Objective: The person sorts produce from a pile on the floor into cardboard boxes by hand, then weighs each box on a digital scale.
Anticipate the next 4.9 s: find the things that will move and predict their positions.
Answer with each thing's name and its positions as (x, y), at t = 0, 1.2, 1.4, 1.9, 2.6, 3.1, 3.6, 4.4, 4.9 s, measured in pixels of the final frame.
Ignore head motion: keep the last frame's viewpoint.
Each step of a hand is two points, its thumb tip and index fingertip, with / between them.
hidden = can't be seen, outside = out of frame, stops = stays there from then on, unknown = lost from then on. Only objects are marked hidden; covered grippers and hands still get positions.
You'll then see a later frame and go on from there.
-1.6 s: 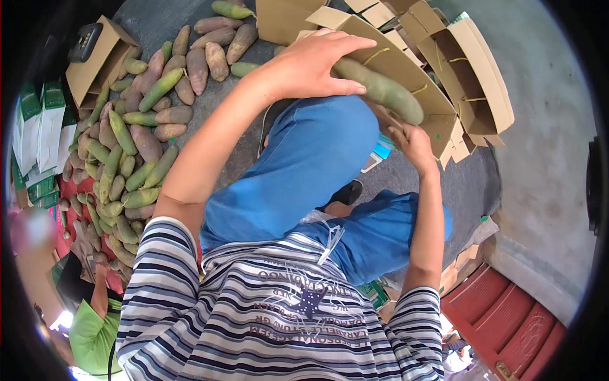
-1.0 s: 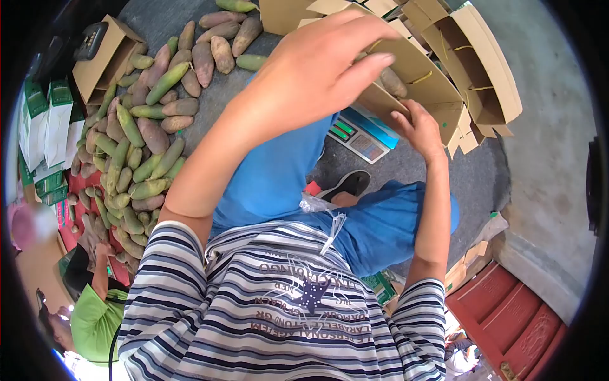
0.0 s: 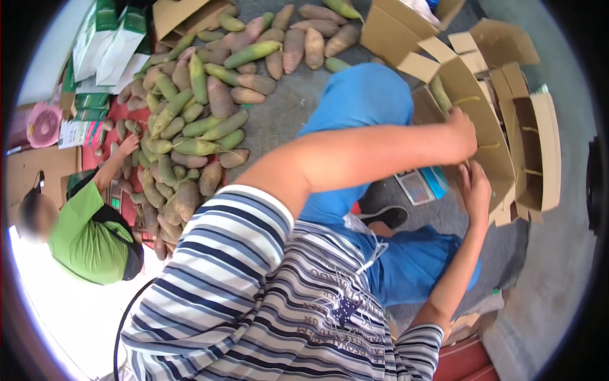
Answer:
left hand: (455, 150)/(459, 142) (449, 163)/(454, 151) (447, 163)/(453, 150) (448, 163)/(454, 151) (455, 157)/(457, 145) (455, 162)/(457, 151) (454, 162)/(457, 150) (450, 159)/(453, 152) (451, 157)/(452, 151)
right hand: (463, 166)/(468, 159) (462, 166)/(466, 160) (461, 167)/(466, 161) (462, 166)/(466, 161) (462, 167)/(465, 159) (462, 168)/(465, 160) (461, 168)/(463, 159) (501, 156)/(510, 143) (499, 151)/(506, 144)

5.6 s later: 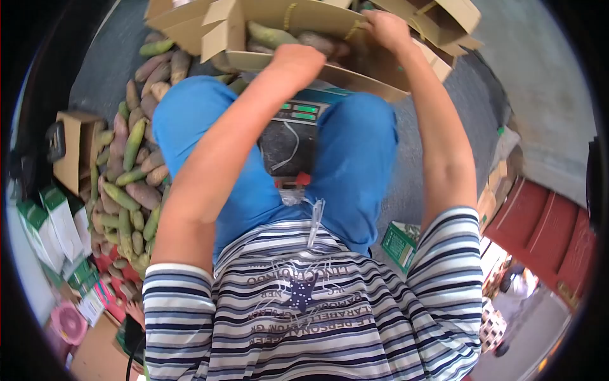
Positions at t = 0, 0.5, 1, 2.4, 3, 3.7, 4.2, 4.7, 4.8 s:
cardboard box with yellow handles: (325, 48) (421, 115) (446, 198) (427, 206) (427, 206) hidden hidden hidden hidden
cardboard box with yellow handles: (436, 21) (436, 21) (436, 21) outside outside (282, 41) (248, 60) (232, 77) (227, 77)
left hand: (310, 67)/(311, 66) (385, 100)/(388, 96) (464, 141)/(475, 144) (308, 97)/(307, 85) (308, 103)/(307, 90) (300, 112)/(304, 104) (305, 118)/(306, 107) (132, 137)/(126, 130) (137, 160)/(131, 156)
right hand: (361, 24)/(365, 17) (445, 116)/(446, 113) (445, 231)/(444, 237) (448, 0)/outside (515, 28)/(509, 24) (286, 64)/(285, 51) (324, 73)/(327, 67) (317, 73)/(318, 64) (317, 74)/(317, 64)

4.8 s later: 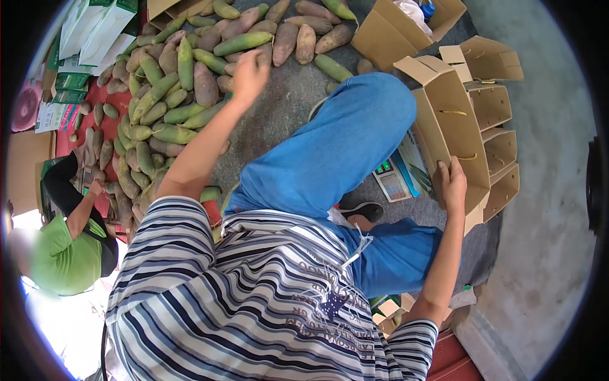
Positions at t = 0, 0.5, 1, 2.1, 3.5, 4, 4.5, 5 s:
cardboard box with yellow handles: (451, 133) (431, 109) (435, 104) (471, 149) (438, 114) (442, 116) (439, 118) (434, 113)
large purple radish: (206, 84) (204, 83) (207, 83) (471, 115) hidden hidden hidden hidden
yellowish green radish: (154, 95) (154, 95) (154, 95) (154, 95) (160, 89) (177, 90) (280, 99) (287, 83)
left hand: (265, 61)/(261, 51) (213, 96)/(193, 94) (219, 92)/(197, 97) (466, 135)/(462, 101) (150, 111)/(134, 107) (189, 105)/(168, 108) (264, 109)/(252, 102) (199, 134)/(192, 118)

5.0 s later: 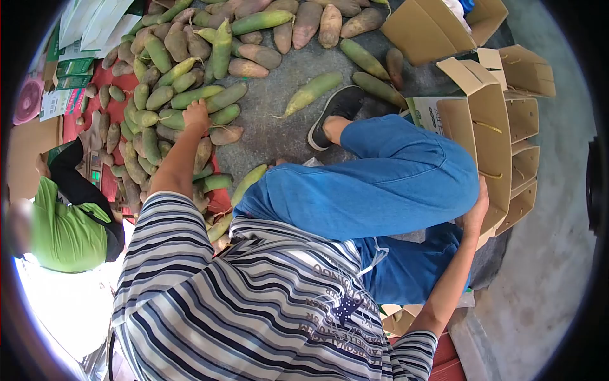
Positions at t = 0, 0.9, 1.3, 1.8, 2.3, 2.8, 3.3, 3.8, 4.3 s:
green radish with long root: (174, 119) (174, 119) (215, 115) (285, 82) stops
plump green radish: (224, 115) (224, 115) (218, 116) (211, 116) (212, 118) (299, 99) (295, 101) stops
bright green radish: (195, 96) (195, 96) (195, 96) (195, 96) (195, 96) (195, 96) (201, 96) (201, 96) (236, 74)
left hand: (209, 121)/(201, 103) (198, 132)/(201, 117) (250, 117)/(249, 100) (234, 124)/(230, 103) (234, 122)/(231, 107) (305, 107)/(296, 85) (178, 90)/(164, 92) (184, 93)/(171, 102) (226, 73)/(207, 70)

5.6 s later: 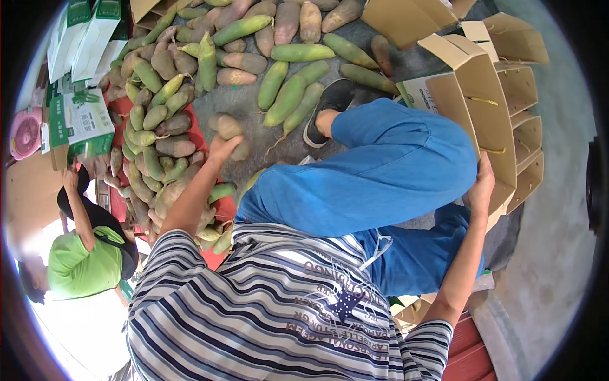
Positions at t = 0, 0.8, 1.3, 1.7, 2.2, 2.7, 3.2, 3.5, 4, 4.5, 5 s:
cardboard box with yellow handles: (476, 122) (481, 126) (474, 122) (477, 123) (483, 127) (486, 135) (478, 123) (476, 119) (477, 121) (478, 124) (485, 130)
large brown radish: (171, 198) (183, 188) (188, 183) (196, 172) (339, 75) (468, 126) (475, 150) stops
curved green radish: (153, 163) (153, 163) (153, 163) (153, 163) hidden hidden hidden (151, 155) (166, 152) (270, 78) (490, 136)
dark brown radish: (176, 147) (176, 147) (176, 147) (176, 147) (176, 147) (176, 147) (176, 147) (176, 147) (185, 139) (204, 113) (204, 113)
left hand: (241, 138)/(235, 133) (386, 111)/(388, 84) (197, 179)/(184, 166) (208, 184)/(192, 162) (354, 104)/(342, 56) (488, 129)/(499, 95) (176, 127)/(163, 118) (159, 157)/(145, 164) (184, 143)/(173, 161) (278, 93)/(269, 88) (488, 143)/(493, 99)

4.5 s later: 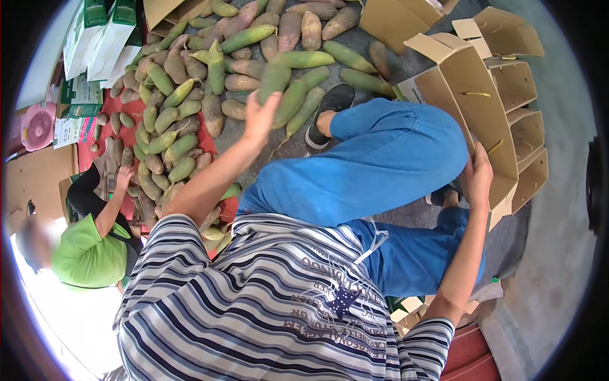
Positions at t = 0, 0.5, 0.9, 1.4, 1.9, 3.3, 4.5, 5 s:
cardboard box with yellow handles: (471, 114) (479, 121) (470, 111) (469, 109) (475, 116) (475, 144) (472, 148) (475, 125)
curved green radish: (273, 82) (487, 128) (467, 115) stops
dark brown radish: (213, 114) (213, 114) (213, 114) (212, 117) (224, 121) hidden hidden hidden
left hand: (278, 91)/(270, 88) (473, 120)/(475, 78) (249, 93)/(243, 83) (216, 114)/(211, 98) (232, 133)/(224, 113) (474, 152)/(478, 130) (446, 64)/(441, 34) (274, 93)/(266, 86)
right hand: (465, 148)/(470, 144) (464, 152)/(469, 147) (465, 153)/(470, 146) (467, 155)/(470, 145) (464, 153)/(474, 145) (473, 176)/(484, 170) (470, 174)/(486, 163) (471, 172)/(482, 162)

